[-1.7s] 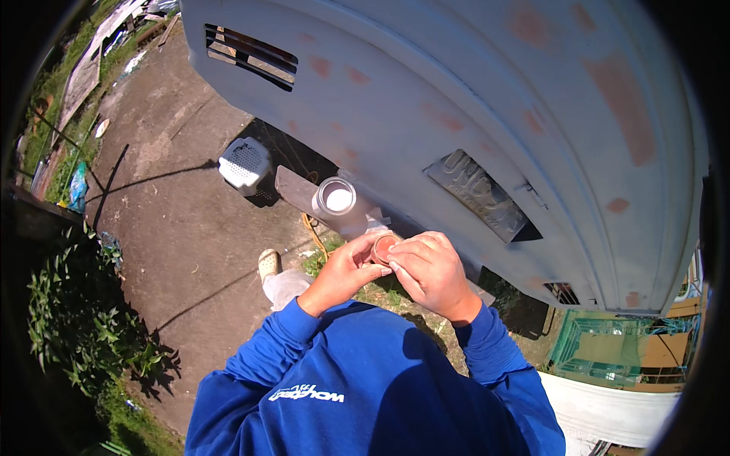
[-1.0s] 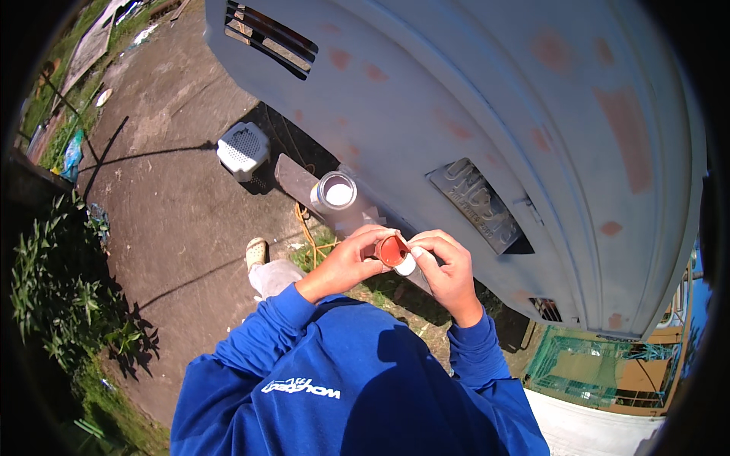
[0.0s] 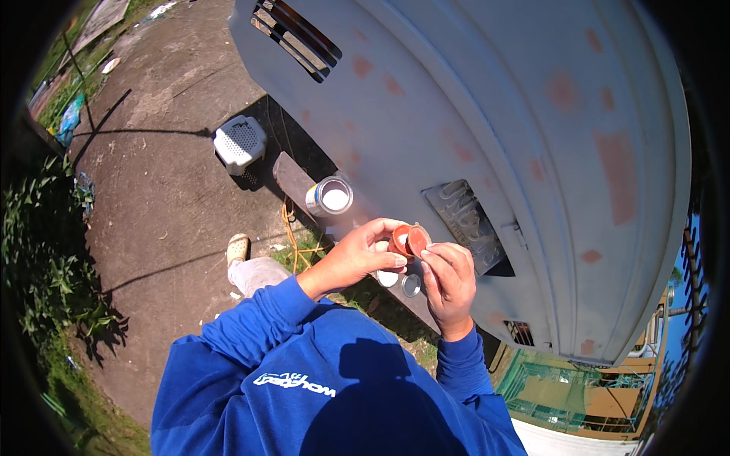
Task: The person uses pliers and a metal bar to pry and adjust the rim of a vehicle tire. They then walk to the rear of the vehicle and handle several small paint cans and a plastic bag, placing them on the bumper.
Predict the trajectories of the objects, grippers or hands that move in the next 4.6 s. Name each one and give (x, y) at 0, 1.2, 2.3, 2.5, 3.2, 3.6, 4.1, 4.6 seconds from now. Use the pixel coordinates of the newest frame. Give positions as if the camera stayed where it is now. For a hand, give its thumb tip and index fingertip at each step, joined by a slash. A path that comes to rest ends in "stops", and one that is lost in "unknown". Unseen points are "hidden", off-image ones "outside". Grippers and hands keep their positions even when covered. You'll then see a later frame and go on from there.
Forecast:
small jar of red paste: (401, 239) (388, 236) (360, 266) (368, 261) stops
round red-coated inner lid: (419, 241) (401, 250) (395, 255) (390, 247) stops
stained rectangular metal spreader: hidden hidden (355, 234) (355, 234) (355, 234) (355, 234) (357, 239) (376, 263)
left hand: (404, 262)/(409, 229) (386, 249)/(391, 232) (352, 277)/(354, 260) (364, 271)/(363, 257) (356, 280)/(346, 267) (333, 244)/(329, 250) (327, 234)/(324, 239) (324, 229)/(325, 237)
right hand: (423, 264)/(426, 254) (430, 275)/(419, 260) (400, 263)/(397, 262) (395, 253)/(392, 253) (401, 260)/(399, 258) (355, 271)/(351, 269) (345, 248)/(345, 249) (374, 286)/(369, 285)

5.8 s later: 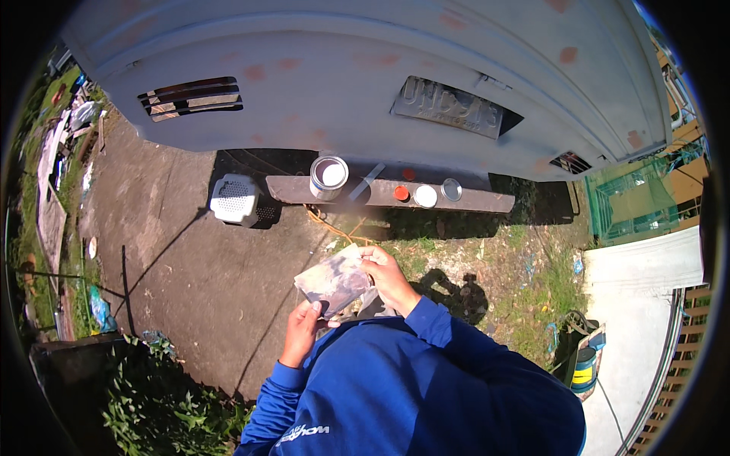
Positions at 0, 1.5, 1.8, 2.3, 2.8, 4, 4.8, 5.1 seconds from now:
stained rectangular metal spreader: (335, 280) (293, 262) (262, 249) (265, 208) (262, 169) (276, 160) (282, 149) (272, 146)
gray rectangular metal spreader: hidden (307, 304) (284, 290) (283, 251) (278, 207) (299, 193) (312, 178) (305, 180)
narrow metal mixing strip: (366, 181) (366, 181) (368, 178) (364, 182) (351, 170) (348, 181) (338, 163) (327, 160)
left hand: (317, 302)/(326, 297) (290, 295)/(292, 288) (267, 293)/(263, 282) (267, 250)/(264, 242) (265, 204)/(267, 197) (284, 187)/(284, 184) (293, 176)/(296, 168) (284, 179)/(286, 167)
right hand: (358, 261)/(353, 254) (349, 217)/(347, 221) (361, 197)/(363, 200) (366, 199)/(372, 197) (372, 174)/(375, 172) (360, 187)/(362, 191) (366, 161)/(366, 164) (358, 158)/(352, 152)

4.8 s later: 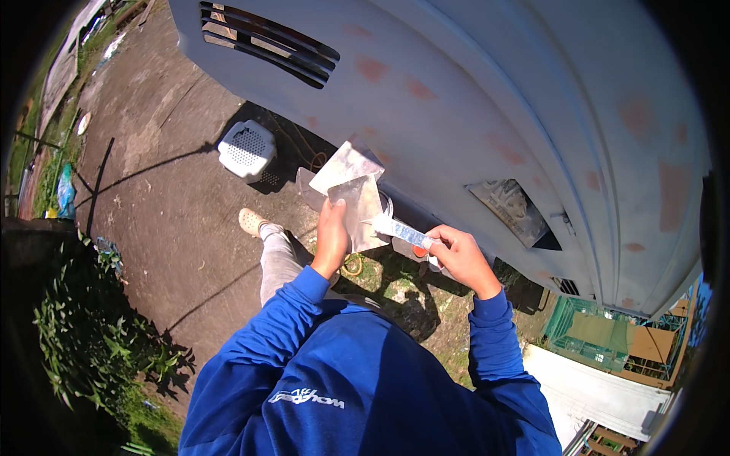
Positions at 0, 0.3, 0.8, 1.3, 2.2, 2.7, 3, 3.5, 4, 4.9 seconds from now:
stained rectangular metal spreader: (346, 166) (341, 163) (357, 179) (319, 173) (355, 218) (325, 277) (277, 343) (286, 379) (400, 354) (457, 313)
gray rectangular metal spreader: (359, 213) (356, 218) (362, 233) (328, 224) (338, 276) (278, 282) (249, 300) (252, 330) (290, 335) (360, 260)
left hand: (341, 202)/(346, 189) (334, 206)/(340, 189) (342, 216)/(357, 203) (310, 211)/(316, 200) (326, 257)/(333, 244) (262, 286)/(272, 274) (230, 312)/(234, 297) (233, 349)/(242, 327) (273, 341)/(284, 325) (348, 265)/(350, 261)
right hand: (430, 244)/(427, 243) (428, 243)/(425, 231) (443, 264)/(427, 249) (436, 240)/(434, 232) (389, 229)/(373, 218) (348, 300)/(321, 284) (282, 365)/(261, 356) (299, 391)/(271, 398) (413, 358)/(413, 347) (465, 318)/(464, 308)

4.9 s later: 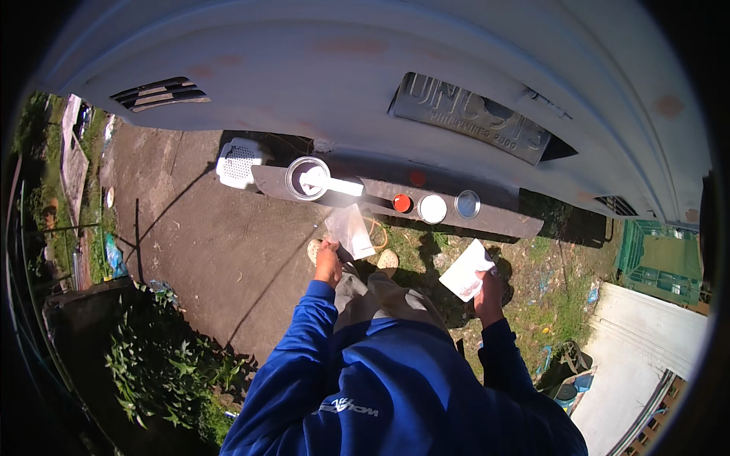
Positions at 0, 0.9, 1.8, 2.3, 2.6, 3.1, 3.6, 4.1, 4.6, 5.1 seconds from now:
round red-coated inner lid: (416, 178) (416, 178) (416, 178) (416, 178) (418, 180) (426, 177) (434, 174) (450, 243) (443, 260) (442, 252)
stained rectangular metal spreader: (467, 270) (439, 285) (443, 288) (464, 315) (464, 335) (465, 327) (477, 325) (476, 281) (473, 289) (478, 294)
gray rectangular metal spreader: (349, 233) (275, 178) (259, 179) stops
left hand: (335, 241)/(336, 237) (259, 172)/(262, 160) (271, 224)/(263, 216) (424, 179)/(425, 163) (413, 182)/(418, 172) (413, 180)/(416, 173) (435, 182)/(432, 174) (444, 224)/(453, 235) (428, 253)/(442, 252) (421, 255)/(427, 254)
right hand: (478, 275)/(476, 263) (449, 291)/(450, 277) (453, 293)/(453, 284) (466, 326)/(468, 318) (469, 342)/(472, 334) (471, 336)/(473, 327) (483, 332)/(484, 324) (486, 279)/(486, 271) (482, 280)/(479, 271) (488, 286)/(489, 276)

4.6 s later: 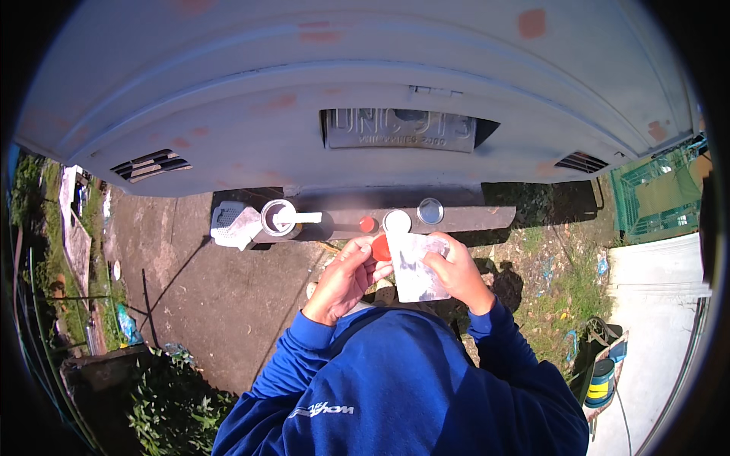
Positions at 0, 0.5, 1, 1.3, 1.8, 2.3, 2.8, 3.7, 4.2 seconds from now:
round red-coated inner lid: (382, 247) (381, 242) (388, 242) (389, 247) (383, 262) (383, 252) (377, 250) (377, 262) (378, 271)
stained rectangular metal spreader: (419, 267) (424, 270) (424, 271) (422, 273) (414, 282) stops
left hand: (367, 244)/(380, 242) (363, 248)/(369, 247) (371, 249)/(375, 249) (376, 253)/(379, 254) (374, 261)/(378, 265) (366, 258)/(369, 261) (360, 255)/(360, 259) (358, 257)/(361, 262) (363, 260)/(365, 266)

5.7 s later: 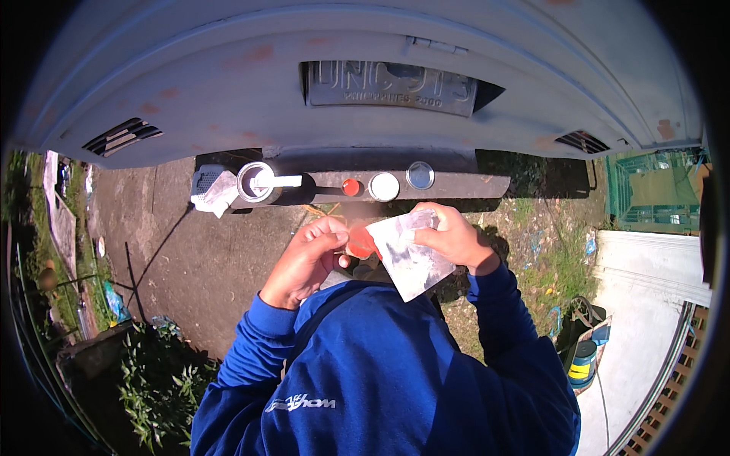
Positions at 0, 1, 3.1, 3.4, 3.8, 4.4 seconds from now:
round red-coated inner lid: (360, 242) (363, 221) hidden (337, 206) stops
stained rectangular metal spreader: (411, 253) (415, 247) (370, 281) (376, 274) (368, 273) (461, 259)
left hand: (340, 231)/(343, 237) (340, 225)/(344, 230) (324, 239)/(343, 219) (326, 230)/(318, 226) (334, 231)/(327, 223) (324, 212)/(326, 212)
right hand: (411, 237)/(407, 224) (418, 226)/(413, 211) (396, 244)/(379, 227) (401, 243)/(387, 229) (391, 243)/(384, 225) (486, 247)/(485, 240)

